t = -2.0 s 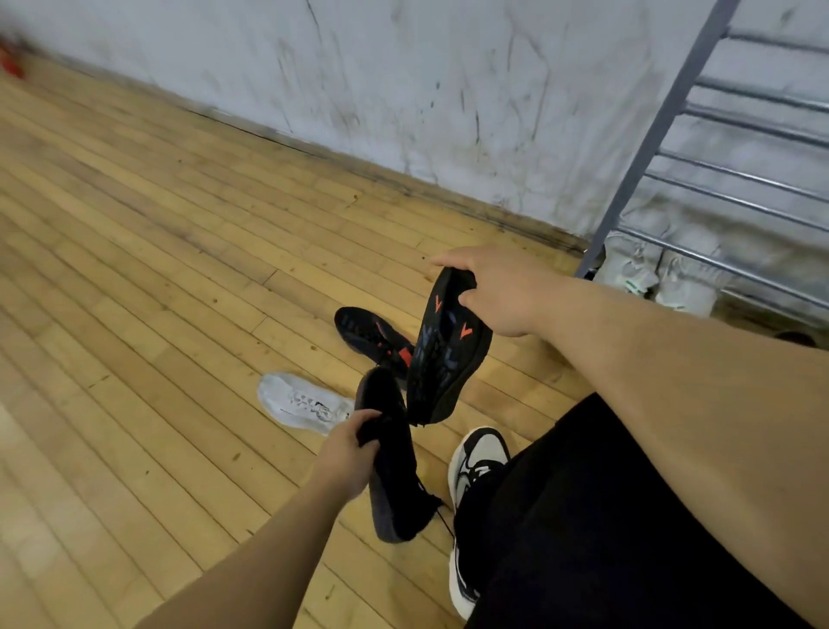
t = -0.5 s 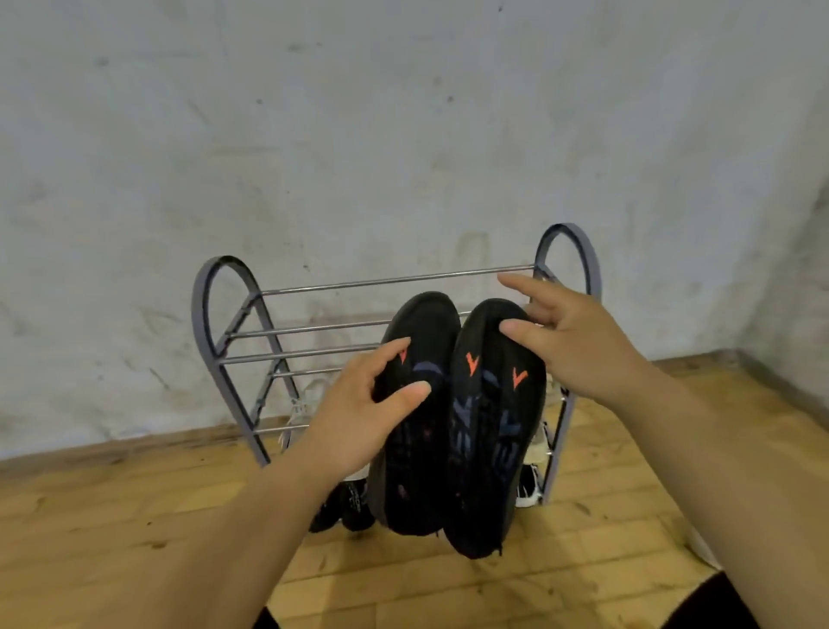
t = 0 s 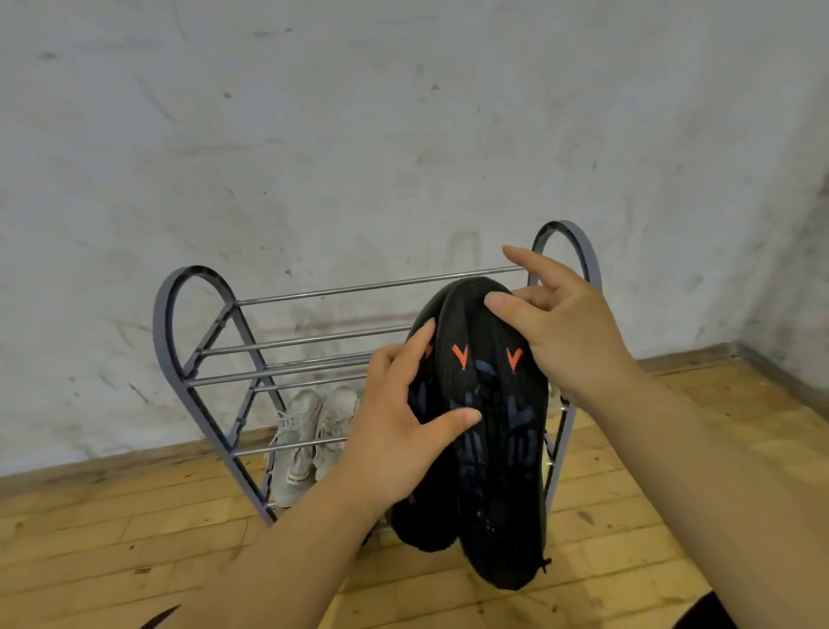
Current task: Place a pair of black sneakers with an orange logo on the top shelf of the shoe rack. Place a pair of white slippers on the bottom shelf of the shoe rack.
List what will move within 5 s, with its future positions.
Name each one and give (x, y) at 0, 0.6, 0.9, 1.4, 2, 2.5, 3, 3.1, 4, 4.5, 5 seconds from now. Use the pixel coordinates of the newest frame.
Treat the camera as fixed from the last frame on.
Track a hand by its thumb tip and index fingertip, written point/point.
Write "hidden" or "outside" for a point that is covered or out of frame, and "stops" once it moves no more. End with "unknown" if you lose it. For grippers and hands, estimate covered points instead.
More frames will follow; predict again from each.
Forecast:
black sneaker with orange logo: (494, 428) (392, 331) (392, 329) (506, 261) (523, 286) (533, 289) stops
black sneaker with orange logo: (426, 447) (389, 416) (392, 415) (366, 383) (373, 383) (394, 339) (468, 289) (468, 289) (473, 301) stops
white shoe: hidden hidden hidden hidden hidden hidden hidden hidden (770, 538) (770, 538) (750, 515)
left hand: (475, 406)/(429, 313) (348, 324)/(307, 288) (345, 330)/(300, 308) (336, 333)/(298, 317) (347, 332)/(311, 318) (379, 323)/(337, 302) (416, 369)/(409, 339) (415, 374)/(409, 339) (707, 505)/(699, 435) (670, 544)/(656, 488) (669, 548)/(653, 475)
right hand: (491, 291)/(504, 243) (461, 371)/(449, 301) (432, 412)/(434, 307) (510, 287)/(530, 248) (502, 328)/(529, 276) (420, 418)/(415, 325) (468, 307)/(492, 272) (469, 304)/(491, 273) (802, 560)/(820, 522) (697, 553)/(722, 521) (760, 512)/(762, 482)

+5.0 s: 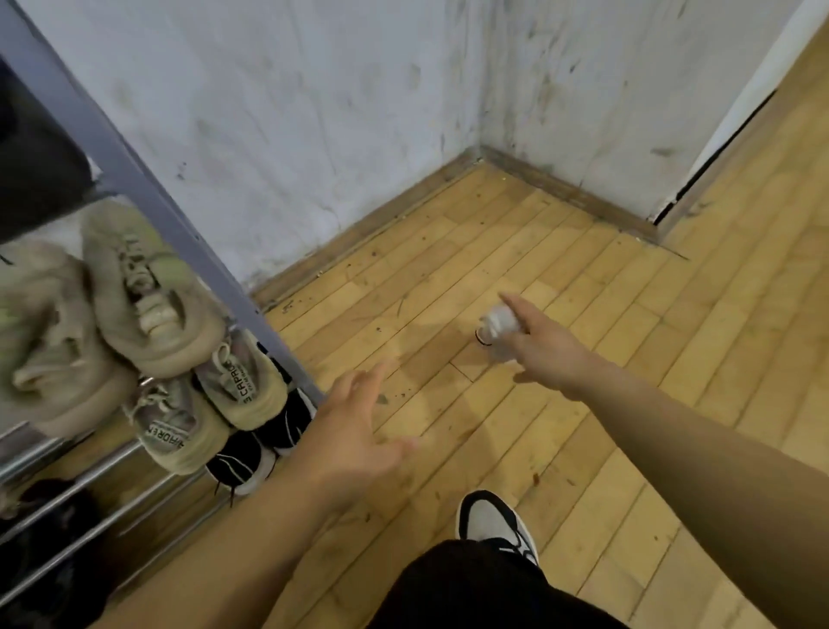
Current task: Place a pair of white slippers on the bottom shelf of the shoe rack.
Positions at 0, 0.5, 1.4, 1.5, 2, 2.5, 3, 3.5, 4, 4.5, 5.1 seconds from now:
white shoe: (499, 332) hidden hidden hidden outside outside hidden hidden hidden hidden hidden

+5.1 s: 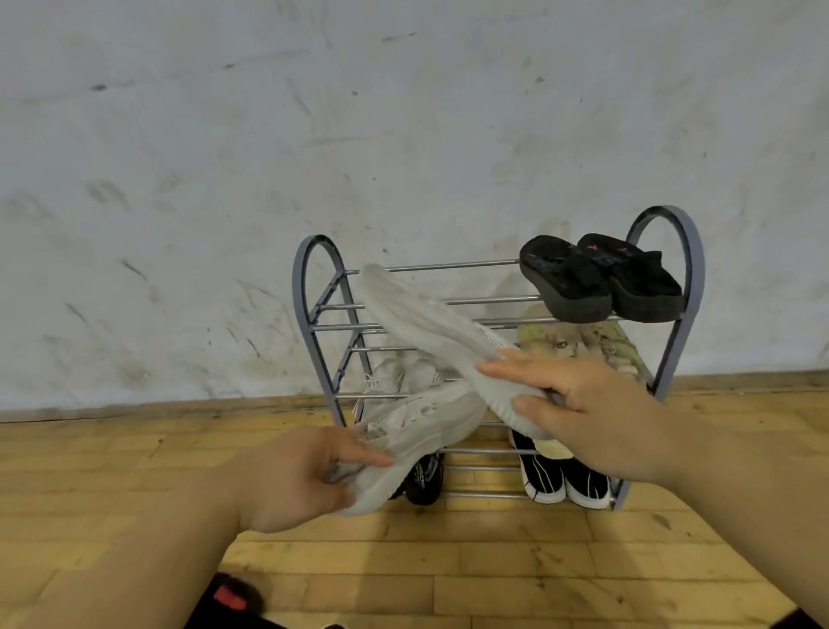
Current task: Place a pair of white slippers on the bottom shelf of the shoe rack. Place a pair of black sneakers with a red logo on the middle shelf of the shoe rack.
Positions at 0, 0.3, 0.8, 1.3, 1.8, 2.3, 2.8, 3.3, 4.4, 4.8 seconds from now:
white shoe: (451, 346) (464, 403) (460, 352) (447, 357) (411, 356) (407, 356) (404, 362) stops
white shoe: (408, 438) (352, 440) (369, 361) (384, 362) (366, 362) (366, 361) (370, 371) stops
black sneaker with red heel tab: (231, 598) (231, 598) (231, 598) (231, 598) (231, 598) (231, 598) (231, 598) (231, 598) outside outside
left hand: (355, 492)/(397, 456) (313, 482)/(349, 452) (372, 391)/(377, 362) (394, 396)/(386, 366) (371, 389)/(359, 364) (357, 403)/(354, 355) (219, 542)/(192, 516) (220, 598)/(219, 600) outside outside
right hand: (515, 397)/(474, 363) (501, 425)/(464, 403) (462, 374)/(450, 358) (436, 395)/(438, 357) (387, 386)/(396, 356) (385, 389)/(390, 360) (269, 506)/(279, 480) (268, 553)/(272, 534) outside outside

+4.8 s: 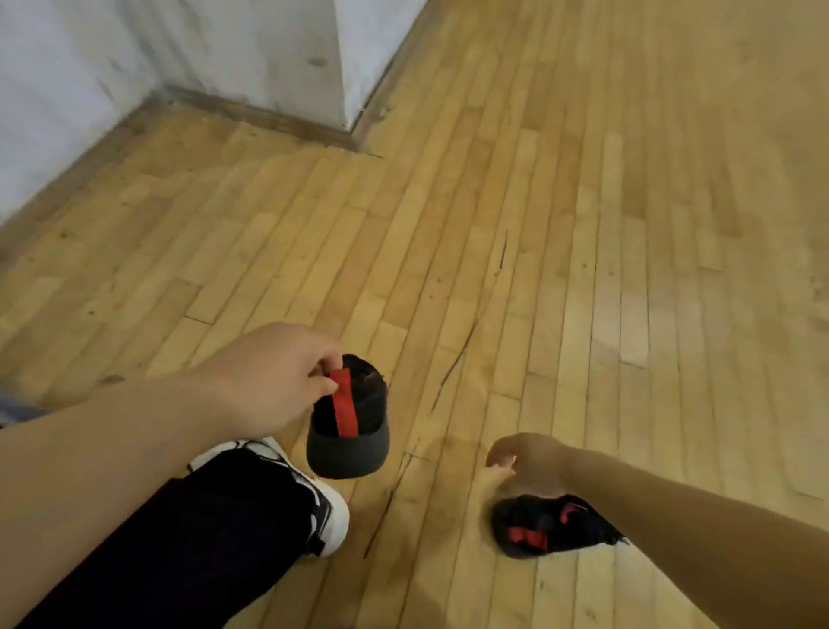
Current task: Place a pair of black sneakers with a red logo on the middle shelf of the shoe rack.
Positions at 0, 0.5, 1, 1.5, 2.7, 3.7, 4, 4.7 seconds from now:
black sneaker with red heel tab: (348, 418) (348, 434) (331, 419) (40, 325) hidden hidden hidden hidden
black sneaker with red heel tab: (560, 524) (572, 510) (523, 512) (214, 354) hidden hidden hidden hidden
left hand: (336, 382)/(339, 388) (342, 401)/(337, 401) (313, 370)/(316, 375) outside unknown
right hand: (497, 493)/(488, 466) (508, 517)/(496, 491) (464, 464)/(447, 431) (278, 283)/(251, 209) unknown

